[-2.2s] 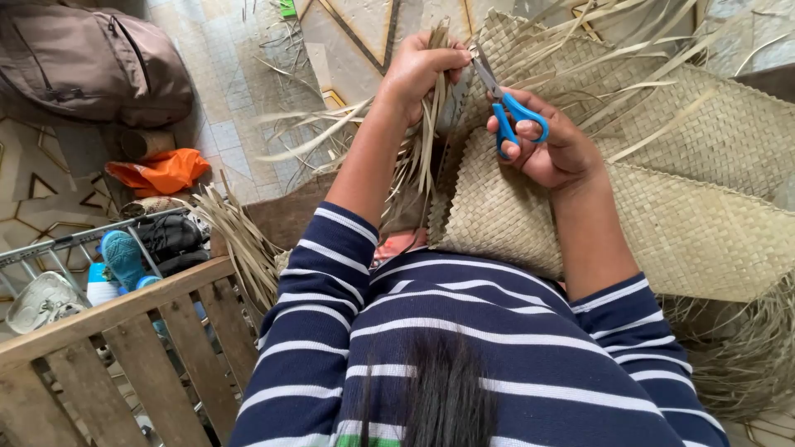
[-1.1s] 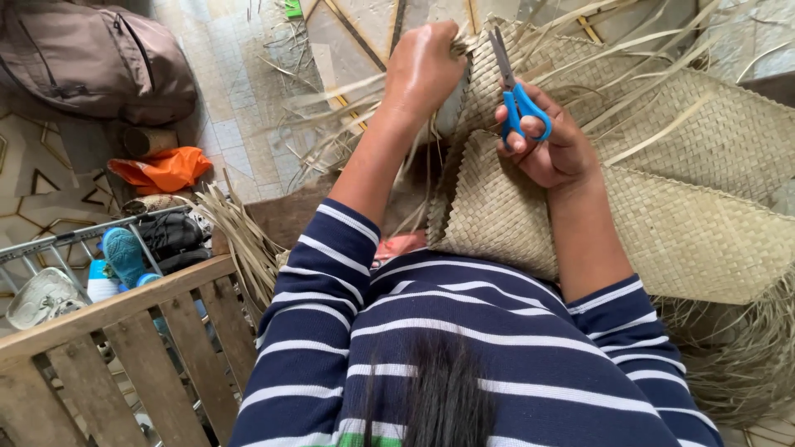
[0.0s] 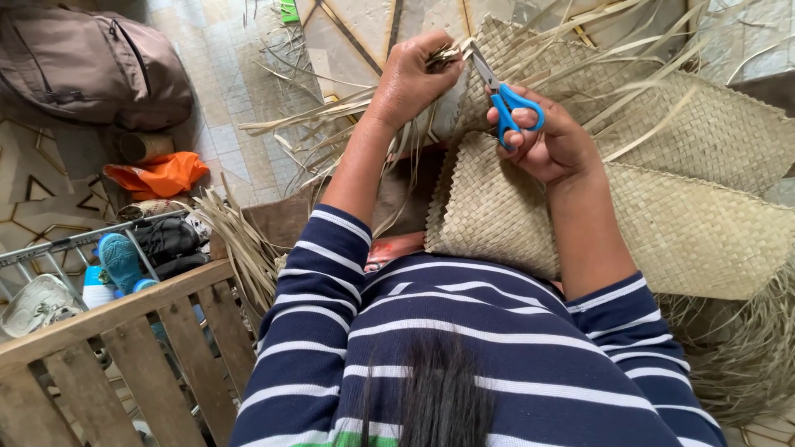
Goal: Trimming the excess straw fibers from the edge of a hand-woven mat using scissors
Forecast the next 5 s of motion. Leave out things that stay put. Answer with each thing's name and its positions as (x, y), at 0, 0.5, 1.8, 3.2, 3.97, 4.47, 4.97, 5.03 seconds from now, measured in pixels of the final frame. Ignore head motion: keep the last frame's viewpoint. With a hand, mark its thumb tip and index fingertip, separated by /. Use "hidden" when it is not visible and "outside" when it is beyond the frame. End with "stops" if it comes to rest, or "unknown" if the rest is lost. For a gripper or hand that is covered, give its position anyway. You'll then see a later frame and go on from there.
blue-handled scissors: (499, 93) (497, 85) (495, 80) (524, 75) (513, 97) (723, 117) (671, 102) (633, 107)
woven straw mat: (602, 169) (602, 169) (602, 169) (602, 169) (602, 169) (602, 169) (584, 178) (584, 177)
bunch of straw strips: (370, 109) (371, 109) (428, 121) outside (244, 256) (230, 270) stops
left hand: (458, 68)/(453, 62) (456, 67)/(449, 66) (463, 48)/(458, 53) outside (234, 193)/(217, 198) (214, 211)/(168, 204) (450, 200)/(445, 198) (452, 202)/(459, 186)
right hand: (521, 118)/(498, 90) (508, 106)/(494, 80) (511, 103)/(496, 77) (533, 84)/(518, 56) (526, 128)/(518, 81) (687, 169)/(726, 84) (645, 159)/(668, 76) (615, 156)/(623, 78)

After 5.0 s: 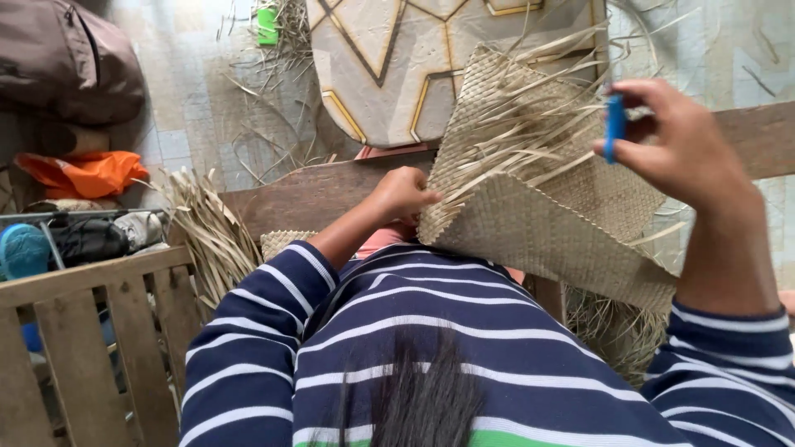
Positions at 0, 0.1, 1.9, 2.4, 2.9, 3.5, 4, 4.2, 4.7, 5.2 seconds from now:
blue-handled scissors: (614, 112) (589, 113) (650, 130) (666, 212) (578, 173) (624, 84) (591, 57) (649, 63) (615, 156) (579, 145)
woven straw mat: (547, 174) (546, 173) (492, 132) (501, 151) (453, 128) (432, 131) (425, 127) (446, 122) (462, 125) (452, 128)
left hand: (428, 196)/(423, 195) (431, 198)/(437, 185) unknown
right hand: (596, 153)/(610, 94) (576, 150)/(581, 92) (662, 120)/(651, 121) (667, 215)/(671, 200) (569, 175)/(570, 162) (610, 94)/(639, 62) (643, 51)/(669, 15) (644, 74)/(668, 44) (596, 163)/(622, 142) (556, 162)/(584, 137)

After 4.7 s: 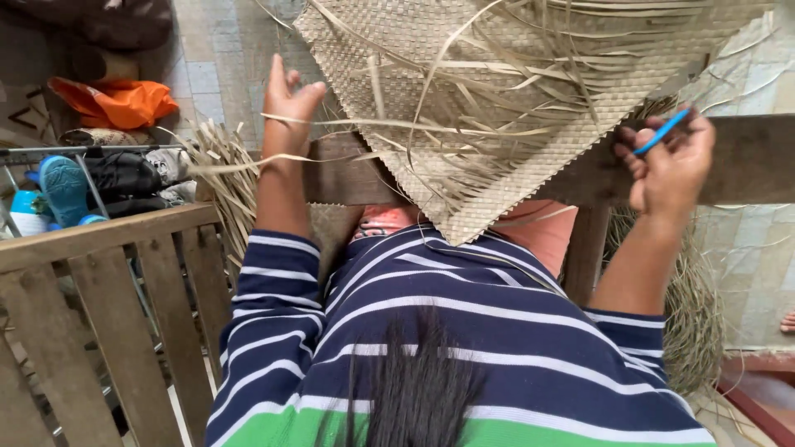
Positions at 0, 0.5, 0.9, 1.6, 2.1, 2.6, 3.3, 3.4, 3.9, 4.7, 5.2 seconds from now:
blue-handled scissors: (673, 124) (632, 108) (660, 111) (689, 136) (673, 144) (680, 151) (552, 172) (546, 175) (597, 149) (594, 143) (545, 258)
woven straw mat: (497, 75) (485, 77) (517, 26) (511, 29) (383, 53) (383, 53) (452, 93) (454, 94) (498, 98) (500, 109) (470, 118)
left hand: (317, 85)/(281, 60) (338, 88)/(323, 74) (309, 65)/(306, 63) (329, 91)/(328, 77) (260, 291)/(198, 212) (339, 198)/(324, 162) (401, 174)/(392, 183) (412, 175)/(404, 183) (492, 277)/(515, 274) (493, 199)/(486, 196) (477, 196)/(473, 197)
right hand: (649, 131)/(685, 108) (601, 127)/(640, 99) (628, 129)/(685, 103) (676, 166)/(707, 137) (657, 171)/(691, 147) (659, 176)/(698, 153) (535, 183)/(573, 152) (521, 185)/(570, 149) (561, 167)/(619, 126) (560, 166)/(607, 123) (560, 283)/(532, 249)

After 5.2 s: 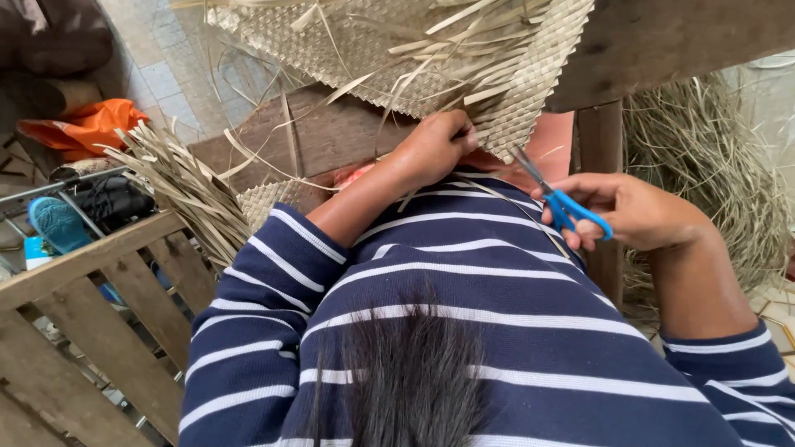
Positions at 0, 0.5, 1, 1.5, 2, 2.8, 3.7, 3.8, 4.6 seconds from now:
blue-handled scissors: (559, 201) (527, 178) (644, 97) outside (704, 12) (558, 126) (547, 139) (547, 136) (551, 129)
woven straw mat: (435, 50) (441, 55) outside (384, 29) (375, 43) (317, 23) (328, 2) stops
left hand: (471, 141)/(468, 143) (463, 141)/(457, 140) (426, 159)/(418, 165) (300, 244)/(301, 239) (350, 266)/(355, 256) (527, 72)/(522, 57) (538, 60)/(547, 53) (545, 59)/(549, 54) (544, 68)/(537, 74)
right hand: (579, 229)/(543, 193) (553, 193)/(517, 178) (642, 150)/(639, 90) (669, 24)/outside (660, 57)/outside (549, 161)/(562, 117) (549, 178)/(543, 145) (553, 178)/(541, 146) (553, 168)/(544, 137)

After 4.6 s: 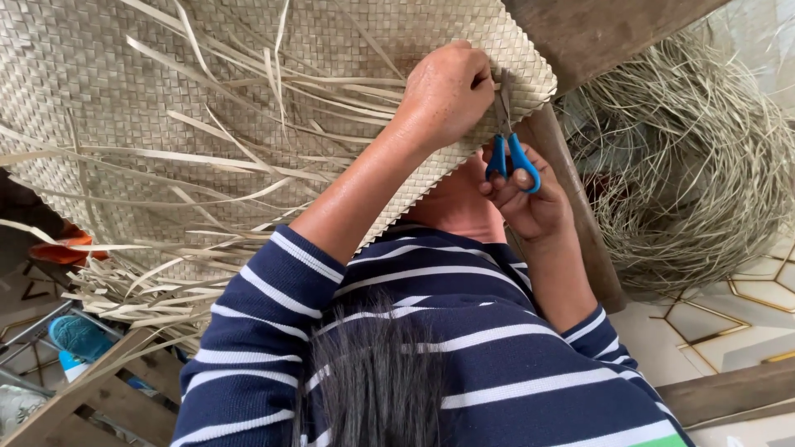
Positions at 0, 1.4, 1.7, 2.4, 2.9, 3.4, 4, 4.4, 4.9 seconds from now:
blue-handled scissors: (508, 139) (523, 138) (521, 137) (519, 136) (513, 138) (493, 151) (504, 154) stops
woven straw mat: (248, 118) (248, 118) (248, 118) (248, 118) (248, 118) (248, 118) (266, 132) (254, 140) (251, 142)
left hand: (481, 88)/(476, 97) (484, 94)/(478, 98) (479, 94)/(475, 99) (479, 94)/(475, 99) (477, 95)/(472, 100) (482, 94)/(475, 100) (416, 205)/(423, 209) (398, 219)/(404, 218) (485, 100)/(476, 91)
right hand: (520, 176)/(505, 147) (542, 178)/(520, 140) (538, 175)/(521, 139) (537, 176)/(525, 141) (519, 175)/(524, 139) (488, 188)/(494, 148) (503, 187)/(504, 159) (505, 183)/(505, 156) (514, 191)/(497, 161)

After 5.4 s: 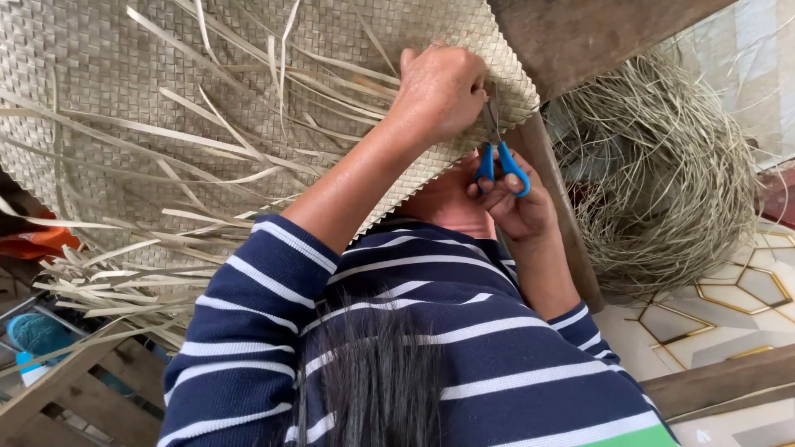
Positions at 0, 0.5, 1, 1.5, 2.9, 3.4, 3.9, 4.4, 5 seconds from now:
blue-handled scissors: (497, 149) (487, 149) (483, 149) (484, 150) (508, 136) (527, 148) (502, 160) (499, 141) (501, 164)
left hand: (470, 92)/(465, 103) (469, 91)/(465, 103) (467, 94)/(467, 104) (469, 95)/(468, 102) (466, 91)/(469, 103) (465, 85)/(454, 75) (456, 93)/(459, 107) (453, 95)/(459, 105) (456, 92)/(452, 95)
right hand: (509, 180)/(493, 153) (482, 183)/(490, 156) (469, 183)/(489, 156) (471, 184)/(488, 156) (528, 168)/(503, 138) (549, 183)/(525, 155) (527, 190)/(503, 165) (517, 173)/(499, 145) (523, 195)/(499, 169)

